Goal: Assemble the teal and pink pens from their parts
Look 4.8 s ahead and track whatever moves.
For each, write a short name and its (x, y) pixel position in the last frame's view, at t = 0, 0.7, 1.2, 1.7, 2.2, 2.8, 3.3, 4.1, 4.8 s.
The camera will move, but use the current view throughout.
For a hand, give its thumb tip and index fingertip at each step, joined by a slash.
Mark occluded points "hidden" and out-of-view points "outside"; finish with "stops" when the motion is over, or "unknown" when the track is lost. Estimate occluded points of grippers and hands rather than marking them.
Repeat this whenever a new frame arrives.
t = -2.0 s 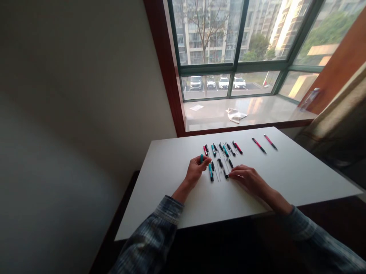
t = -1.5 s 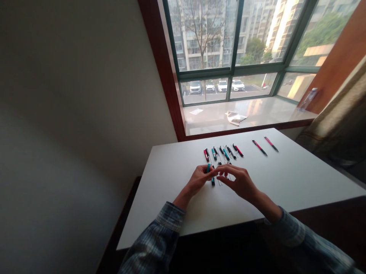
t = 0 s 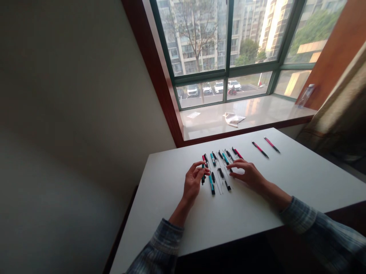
teal pen barrel: (203, 172) (212, 172) (219, 174) (236, 167) (243, 180) (234, 178) stops
left hand: (206, 168)/(206, 164) (205, 168)/(204, 168) (218, 181)/(216, 178) (214, 175)/(213, 174) (215, 176)/(213, 175) (216, 177)/(215, 176) (220, 183)/(219, 182) (206, 167)/(205, 170) (205, 167)/(204, 170)
right hand: (230, 173)/(227, 167) (223, 185)/(220, 175) (222, 170)/(220, 165) (242, 171)/(237, 164) (250, 188)/(239, 182) (242, 189)/(234, 180) (219, 181)/(218, 180) (232, 175)/(228, 176) (236, 173)/(233, 173)

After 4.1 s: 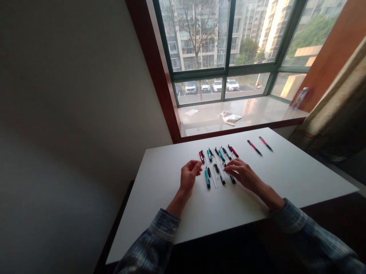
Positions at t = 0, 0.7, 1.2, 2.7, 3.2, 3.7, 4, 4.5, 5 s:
pink pen: (254, 148) (254, 148) (253, 147) (210, 148) (210, 150) (198, 148) (201, 149) (207, 150) (210, 149)
black pen grip section: hidden hidden hidden hidden hidden (200, 146) (205, 147) (211, 148) (212, 148)
left hand: (203, 163)/(202, 165) (201, 162)/(201, 165) (204, 164)/(203, 166) (210, 153)/(210, 153) (211, 154)/(211, 156) (200, 150)/(203, 143) (203, 151)/(206, 144) (209, 154)/(210, 153) (211, 153)/(211, 160)
right hand: (227, 171)/(224, 172) (231, 169)/(228, 169) (261, 154)/(264, 155) (211, 151)/(212, 155) (213, 153)/(212, 152) (237, 162)/(234, 162) (233, 164)/(230, 162) (213, 150)/(225, 157) (211, 154)/(213, 154)

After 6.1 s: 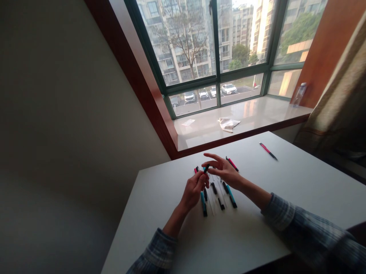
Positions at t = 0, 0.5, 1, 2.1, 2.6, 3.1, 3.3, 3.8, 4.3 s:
black pen grip section: (206, 169) (206, 169) (206, 167) (212, 160) (225, 156) (240, 183) (239, 183) (235, 183) hidden
thin pen ink refill: hidden hidden hidden (210, 169) (198, 164) (197, 164) (197, 163) (202, 165) (204, 172)
left hand: (206, 175)/(208, 181) (207, 175)/(210, 181) (206, 174)/(210, 180) (215, 178)/(216, 175) (206, 173)/(207, 171) (205, 173)/(206, 172) (205, 173)/(207, 172) (209, 175)/(210, 174) (210, 177)/(208, 175)
right hand: (208, 171)/(204, 155) (207, 173)/(203, 157) (207, 171)/(204, 159) (213, 161)/(212, 151) (225, 160)/(222, 153) (241, 187)/(236, 182) (243, 187)/(235, 183) (237, 190)/(232, 179) (206, 176)/(204, 171)

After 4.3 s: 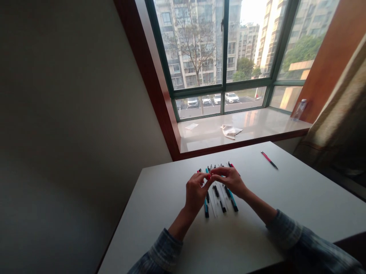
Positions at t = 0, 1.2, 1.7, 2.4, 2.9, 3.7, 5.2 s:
pink pen: (208, 177) (200, 177) (192, 175) (197, 176) (198, 177) (212, 187) (219, 192)
thin pen ink refill: (210, 174) (212, 178) (229, 180) (255, 207) (240, 200) hidden hidden
left hand: (216, 179)/(213, 177) (213, 177)/(212, 178) (206, 172)/(205, 173) (210, 175)/(209, 176) (212, 176)/(211, 178) (227, 190)/(225, 194) (222, 183)/(217, 178)
right hand: (213, 177)/(210, 173) (215, 182)/(211, 179) (230, 183)/(227, 180) (265, 219)/(261, 219) (243, 206)/(239, 206) (226, 198)/(222, 187) (223, 204)/(225, 199)

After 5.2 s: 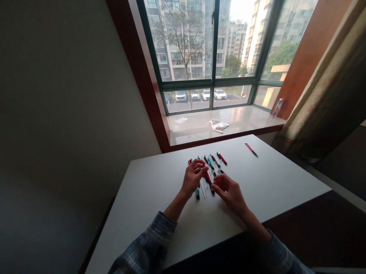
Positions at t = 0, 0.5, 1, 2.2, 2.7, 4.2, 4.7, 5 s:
pink pen: (208, 177) (219, 173) (232, 168) (230, 178) hidden (231, 181) stops
pink pen: (251, 150) (251, 150) (251, 150) (251, 150) (251, 150) (251, 150) (250, 150) (217, 139)
left hand: (211, 168)/(207, 165) (215, 174)/(213, 172) (221, 180)/(217, 178) (214, 174)/(212, 174) (219, 182)/(217, 179) (208, 172)/(207, 168) (207, 171)/(207, 169) (198, 167)/(199, 164)
right hand: (211, 187)/(213, 182) (228, 173)/(225, 170) (238, 171)/(238, 168) (233, 179)/(236, 184) (218, 181)/(216, 177) (237, 170)/(236, 170) (254, 153)/(257, 155) (229, 142)/(228, 142)

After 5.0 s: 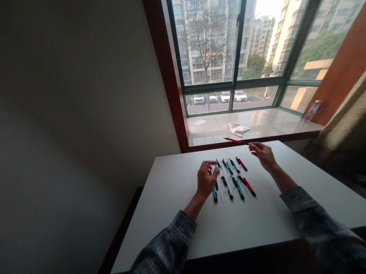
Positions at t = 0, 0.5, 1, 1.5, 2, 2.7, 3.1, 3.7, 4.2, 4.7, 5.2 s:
pink pen: (237, 142) (215, 161) (218, 161) (218, 163) (214, 161) (219, 162) (222, 163) stops
left hand: (217, 168)/(218, 165) (218, 168)/(218, 163) (216, 168)/(218, 166) (218, 168)/(219, 168) (213, 165)/(215, 162) (219, 167)/(219, 170) (222, 169)/(223, 172) (220, 167)/(220, 174) stops
right hand: (250, 145)/(249, 145) (221, 161)/(222, 168) (220, 163)/(218, 162) (221, 164)/(220, 162) (244, 159)/(242, 153) (235, 167)/(238, 168) (217, 164)/(223, 174) (221, 164)/(217, 162) (222, 165)/(219, 153) stops

